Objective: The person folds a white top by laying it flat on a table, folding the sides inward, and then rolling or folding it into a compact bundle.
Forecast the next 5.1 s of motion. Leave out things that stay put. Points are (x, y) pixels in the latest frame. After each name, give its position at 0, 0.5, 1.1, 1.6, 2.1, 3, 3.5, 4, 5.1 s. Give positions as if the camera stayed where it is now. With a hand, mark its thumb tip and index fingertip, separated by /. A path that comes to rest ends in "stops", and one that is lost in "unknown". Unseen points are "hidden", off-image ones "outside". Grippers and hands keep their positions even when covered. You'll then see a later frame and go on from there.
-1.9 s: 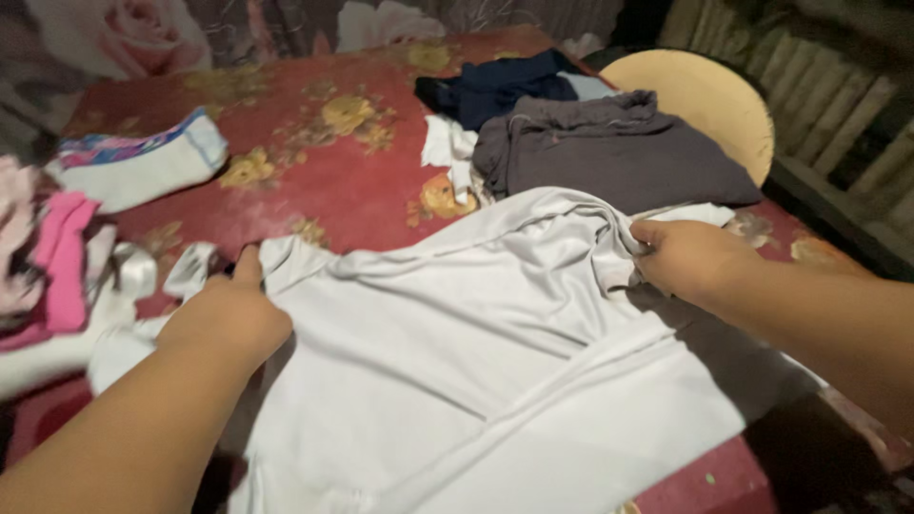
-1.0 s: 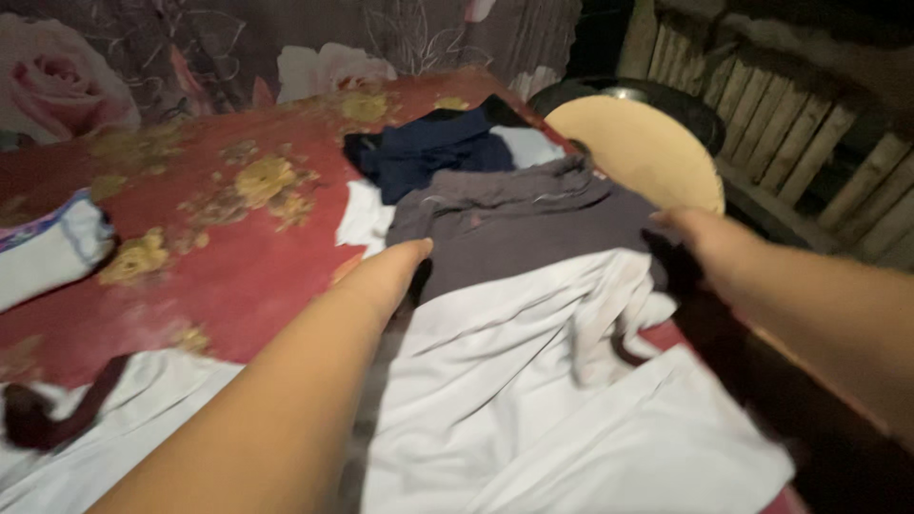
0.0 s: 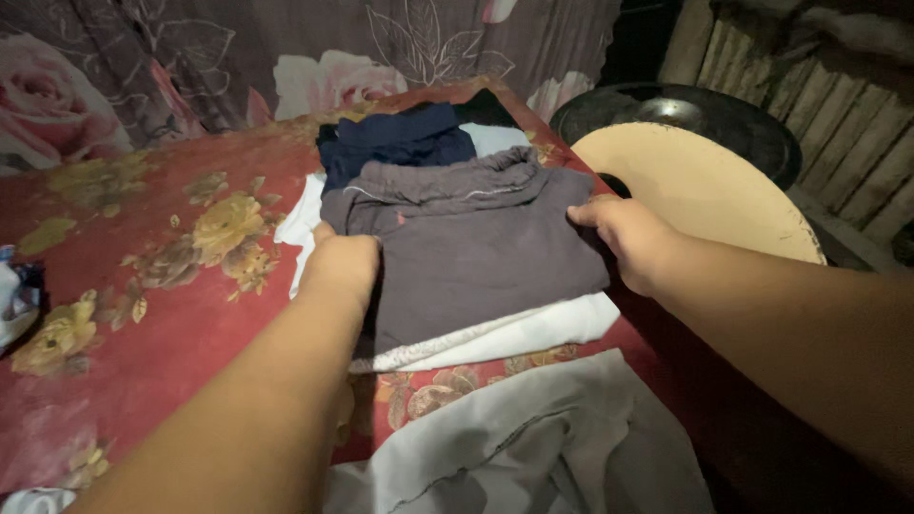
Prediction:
white top with maroon trim: (514, 450) (514, 450) outside outside (325, 453) (125, 180) (100, 147) hidden (402, 459)
left hand: (371, 246)/(318, 231) (407, 315)/(389, 296) (327, 432)/(332, 395) (294, 397)/(291, 378) outside/(15, 495) unknown
right hand: (575, 212)/(562, 213) (538, 281)/(566, 217) (562, 407)/(557, 378) (404, 412)/(399, 383) (415, 220)/(409, 220) unknown

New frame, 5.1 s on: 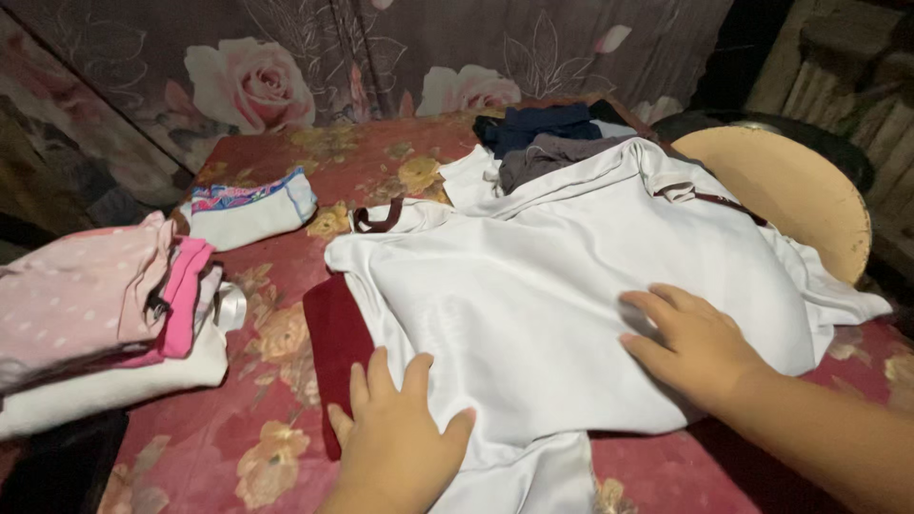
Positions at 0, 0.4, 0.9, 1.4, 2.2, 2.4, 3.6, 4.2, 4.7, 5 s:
white top with maroon trim: (564, 300) (532, 319) (498, 363) (511, 390) (550, 455) (553, 450) (575, 383) (574, 371) (571, 407) (564, 445)
left hand: (462, 419)/(420, 357) (365, 399)/(377, 382) (343, 486)/(332, 453) outside outside (332, 498)/outside (455, 287)/(452, 259) (425, 258)/(404, 238) (478, 366)/(437, 318) (411, 497)/(357, 457)
right hand: (624, 344)/(622, 294) (632, 392)/(638, 342) (678, 481)/(667, 413) (783, 438)/(773, 423) (862, 454)/(827, 445) (809, 376)/(800, 384) (776, 250)/(799, 230) (784, 253)/(767, 241) (767, 374)/(763, 319) (825, 509)/(790, 430)

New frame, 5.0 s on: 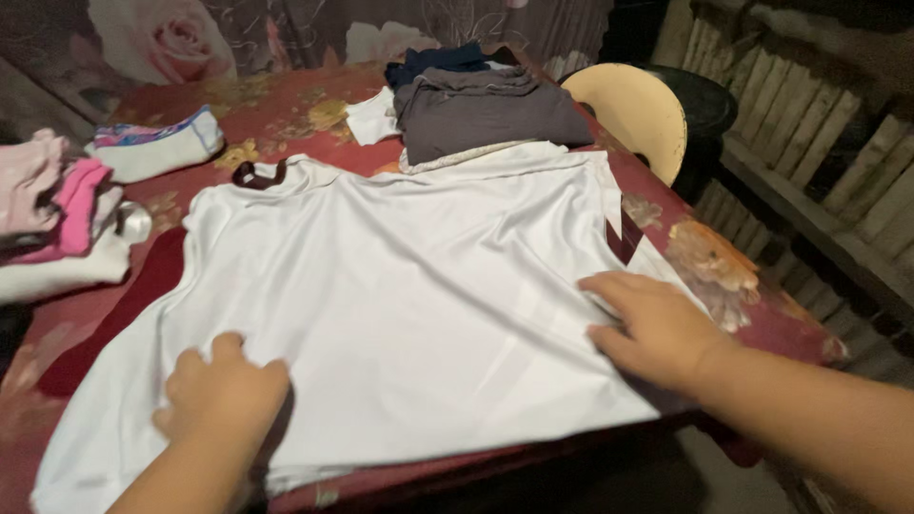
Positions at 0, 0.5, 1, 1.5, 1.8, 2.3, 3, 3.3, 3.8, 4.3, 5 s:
white top with maroon trim: (407, 314) (400, 320) (385, 325) (382, 317) (397, 332) (401, 266) (407, 261) (408, 258) (415, 313) stops
left hand: (277, 366)/(234, 341) (180, 428)/(110, 398) (122, 441)/(108, 434) (23, 469)/(78, 423) (58, 472)/(107, 454) (64, 372)/(78, 336) (175, 400)/(98, 396) (68, 377)/(42, 364) (78, 402)/(69, 387) (115, 419)/(135, 403) (187, 362)/(188, 349)
right hand: (590, 335)/(576, 283) (635, 349)/(648, 290) (581, 409)/(586, 340) (646, 392)/(621, 331) (680, 397)/(647, 343) (668, 249)/(652, 243) (619, 260)/(646, 238) (646, 228)/(656, 225) (657, 253)/(657, 229) (642, 296)/(626, 282) (601, 249)/(608, 229)

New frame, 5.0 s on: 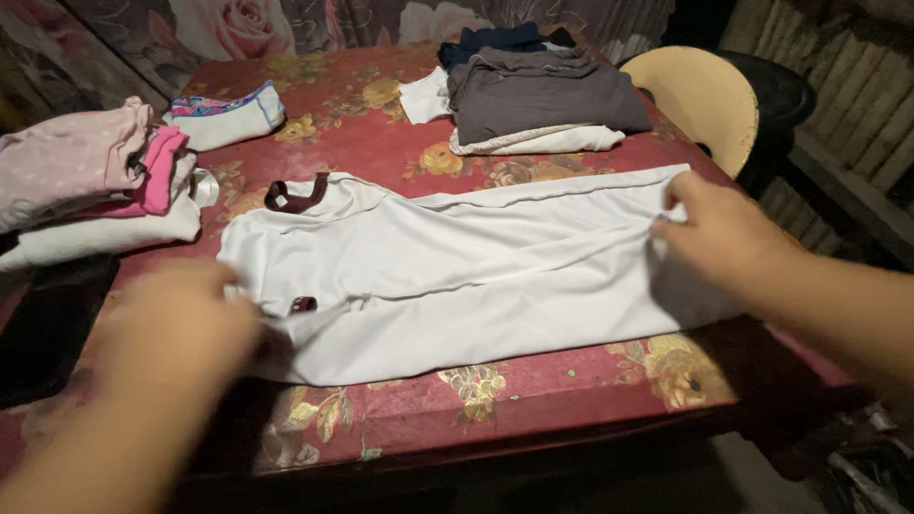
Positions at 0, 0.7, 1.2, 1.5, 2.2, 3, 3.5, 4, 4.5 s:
white top with maroon trim: (457, 278) (441, 276) (433, 269) (418, 249) (447, 309) (452, 302) (456, 312) (470, 319) (485, 319)
left hand: (245, 303)/(246, 293) (164, 271)/(163, 250) (223, 299)/(199, 278) (145, 284)/(134, 261) (71, 435)/(132, 431) (161, 393)/(150, 379) (155, 348)/(118, 313) (374, 279)/(374, 262) (372, 230)/(377, 188)
right hand: (655, 230)/(665, 210) (637, 279)/(635, 263) (667, 157)/(666, 161) (669, 241)/(672, 206) (869, 295)/(849, 304) (747, 333)/(756, 312) (749, 310)/(766, 275) (625, 241)/(618, 225) (629, 231)/(616, 204)

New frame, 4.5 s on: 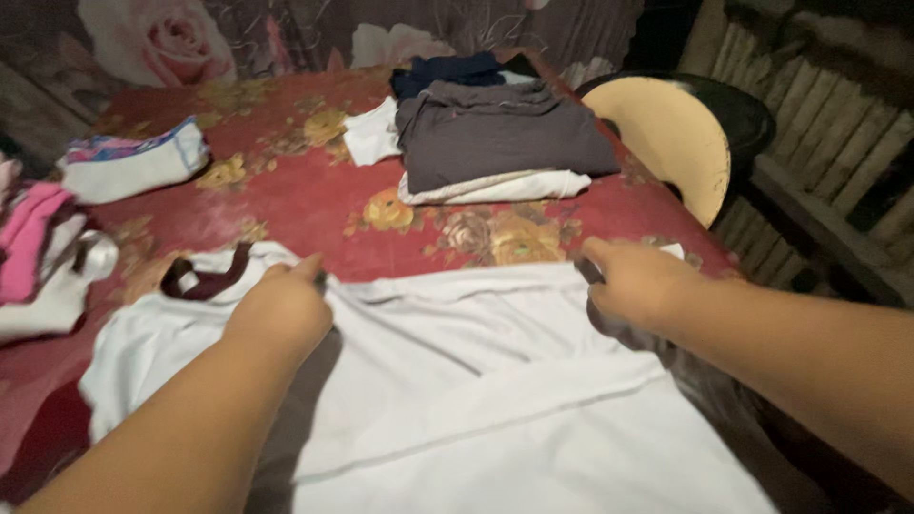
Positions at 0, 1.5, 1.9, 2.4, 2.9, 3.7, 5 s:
white top with maroon trim: (443, 400) (411, 354) (422, 361) (394, 375) (350, 364) (352, 371) (410, 383)
left hand: (308, 303)/(314, 250) (308, 323)/(274, 284) (347, 395)/(334, 364) (272, 465)/(288, 429) (254, 440)/(282, 400) outside (29, 411)/(70, 401)
right hand: (597, 294)/(582, 260) (550, 274)/(549, 233) (572, 305)/(558, 269) (568, 355)/(542, 313) (471, 408)/(424, 367) (779, 431)/(729, 392) (753, 285)/(710, 290)

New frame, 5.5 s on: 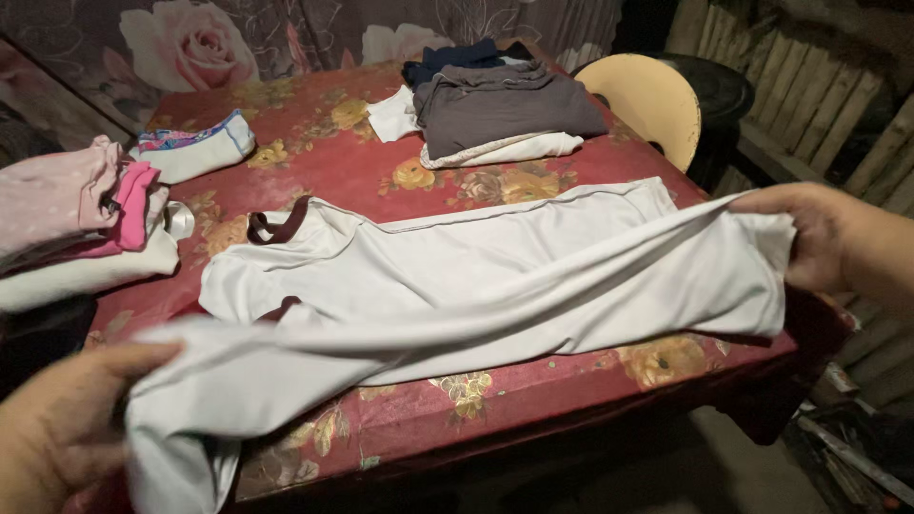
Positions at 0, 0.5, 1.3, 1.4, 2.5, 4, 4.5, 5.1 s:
white top with maroon trim: (457, 293) (483, 326) (475, 308) (475, 305) (449, 256) (458, 273) (473, 318) (499, 307)
left hand: (186, 349)/(217, 366) (217, 347)/(242, 348) (341, 251)/(344, 217) (344, 260)/(340, 236) (352, 240)/(318, 219) (214, 442)/(206, 411) (264, 419)/(261, 413) (507, 255)/(510, 255)
right hand: (730, 210)/(709, 226) (701, 217)/(701, 242) (623, 224)/(607, 195) (621, 222)/(612, 200) (542, 220)/(548, 193) (734, 292)/(703, 270) (739, 306)/(735, 279) (704, 230)/(690, 232)

